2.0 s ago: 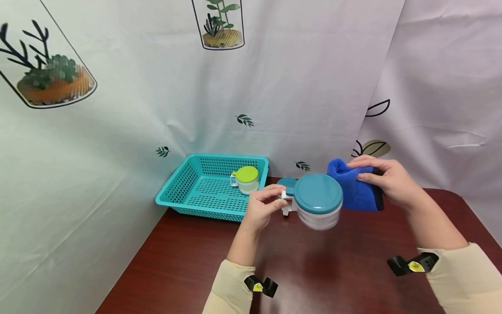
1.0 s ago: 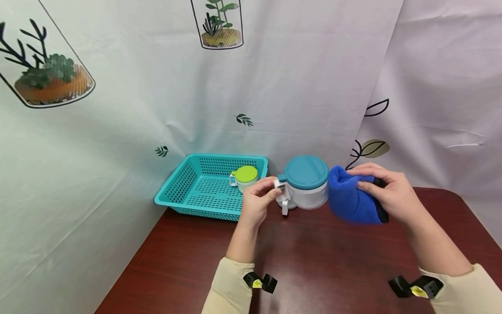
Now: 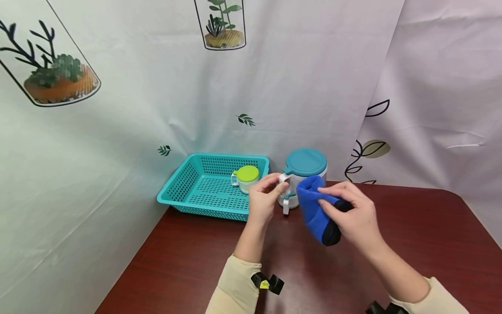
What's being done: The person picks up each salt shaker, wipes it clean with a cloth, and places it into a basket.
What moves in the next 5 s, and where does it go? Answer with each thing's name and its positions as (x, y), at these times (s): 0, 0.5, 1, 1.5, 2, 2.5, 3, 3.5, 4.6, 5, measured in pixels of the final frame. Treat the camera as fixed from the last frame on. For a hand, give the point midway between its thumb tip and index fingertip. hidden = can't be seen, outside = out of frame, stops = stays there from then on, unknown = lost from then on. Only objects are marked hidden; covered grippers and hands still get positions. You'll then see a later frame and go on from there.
salt shaker with teal lid: (306, 171) (314, 187) (317, 191) (313, 196) (312, 204) (323, 221) (318, 219) (321, 222) (326, 225) (326, 224)
blue cleaning cloth: (318, 210) (324, 225) (319, 227) (318, 231) (344, 218) (345, 204) (341, 199) (329, 194) (317, 195) (320, 195)
left hand: (284, 181) (294, 200) (299, 206) (296, 209) (289, 212) (297, 223) (293, 222) (295, 220) stops
right hand: (319, 196) (327, 211) (323, 218) (323, 222) (348, 209) (343, 195) (337, 189) (327, 188) (321, 192) (324, 192)

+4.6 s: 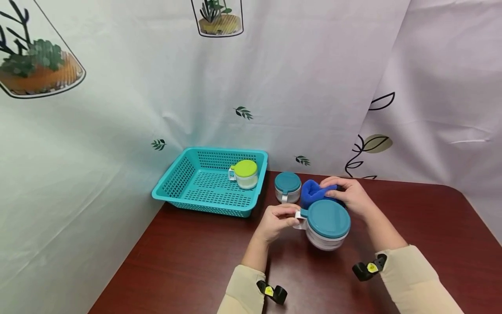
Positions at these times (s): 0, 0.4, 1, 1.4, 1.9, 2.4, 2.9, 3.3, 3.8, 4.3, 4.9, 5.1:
salt shaker with teal lid: (327, 224) (327, 224) (306, 206) (301, 194) (300, 187) (302, 183) (302, 184) (301, 191) (312, 207) (328, 225) (316, 214) (314, 208)
blue cleaning cloth: (318, 193) (321, 192) (343, 200) (340, 209) (328, 217) (307, 222) (310, 222) (334, 215) (343, 198) (317, 191) (346, 181) (348, 187)
left hand: (297, 217) (297, 217) (278, 206) (274, 198) (277, 193) (280, 193) (280, 193) (277, 197) (282, 208) (296, 217) (287, 211) (287, 208)
right hand: (322, 190) (324, 189) (345, 190) (344, 199) (329, 208) (309, 213) (313, 212) (340, 203) (345, 185) (324, 186) (348, 169) (347, 175)

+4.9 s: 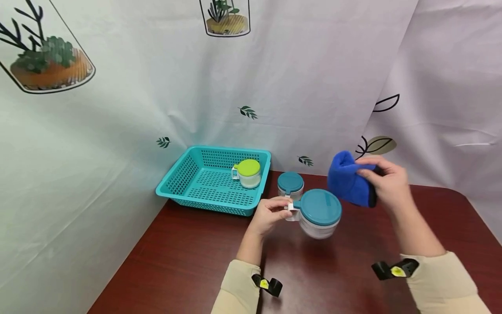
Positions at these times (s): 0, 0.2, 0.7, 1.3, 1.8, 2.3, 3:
blue cleaning cloth: (350, 181) (353, 187) (315, 204) (314, 201) (332, 201) (323, 220) (321, 210)
right hand: (352, 169) (352, 175) (318, 214) (315, 202) (327, 197) (321, 212) (316, 205)

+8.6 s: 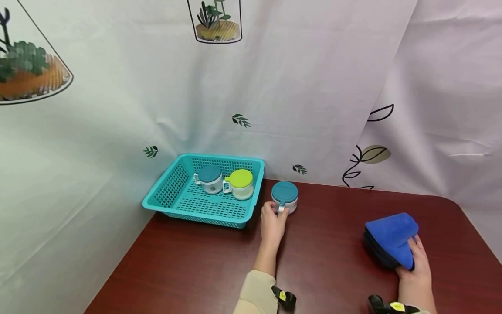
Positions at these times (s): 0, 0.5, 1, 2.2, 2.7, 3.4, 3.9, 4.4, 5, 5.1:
salt shaker with teal lid: (285, 197) (284, 197) (292, 197) (316, 188) (318, 183) (314, 183) (313, 183) (314, 183) (311, 183) (309, 183)
blue cleaning cloth: hidden hidden (387, 237) (338, 217) (320, 220) (331, 216) (325, 217) (321, 217) (322, 216) (328, 214)
left hand: (280, 208) (275, 209) (279, 205) (294, 192) (298, 191) (296, 192) (295, 192) (295, 192) (292, 191) (289, 190)

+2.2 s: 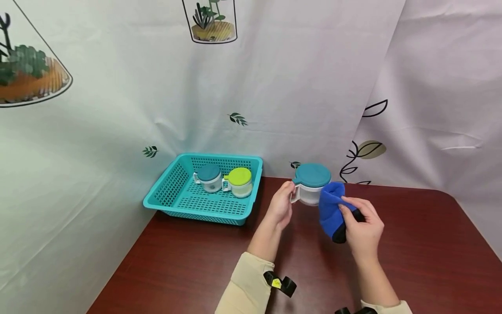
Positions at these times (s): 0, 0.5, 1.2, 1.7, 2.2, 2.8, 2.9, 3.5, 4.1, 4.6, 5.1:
salt shaker with teal lid: (312, 184) (314, 179) (310, 179) (309, 179) (310, 179) (308, 179) (305, 179) (301, 178) (306, 176) (306, 174) (311, 175)
blue cleaning cloth: (334, 211) (316, 214) (327, 211) (322, 212) (318, 212) (318, 211) (325, 209) (328, 204) (330, 203) (327, 204) (328, 208)
right hand: (342, 202) (318, 205) (334, 202) (328, 202) (326, 201) (328, 202) (333, 199) (333, 197) (337, 195) stops

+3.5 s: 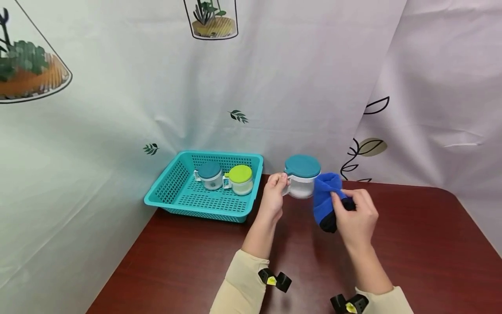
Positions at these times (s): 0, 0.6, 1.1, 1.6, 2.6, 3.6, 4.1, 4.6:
salt shaker with teal lid: (302, 175) (307, 173) (308, 171) (312, 172) (311, 188) (305, 189) (299, 189) (305, 193)
blue cleaning cloth: (329, 201) (331, 201) (328, 201) (329, 205) (347, 199) (341, 204) (332, 213) (338, 193)
left hand: (285, 181) (296, 183) (294, 181) (292, 180) (285, 187) (279, 181) (274, 178) (280, 180)
right hand: (334, 194) (338, 192) (336, 193) (338, 195) (353, 187) (347, 192) (339, 202) (342, 181)

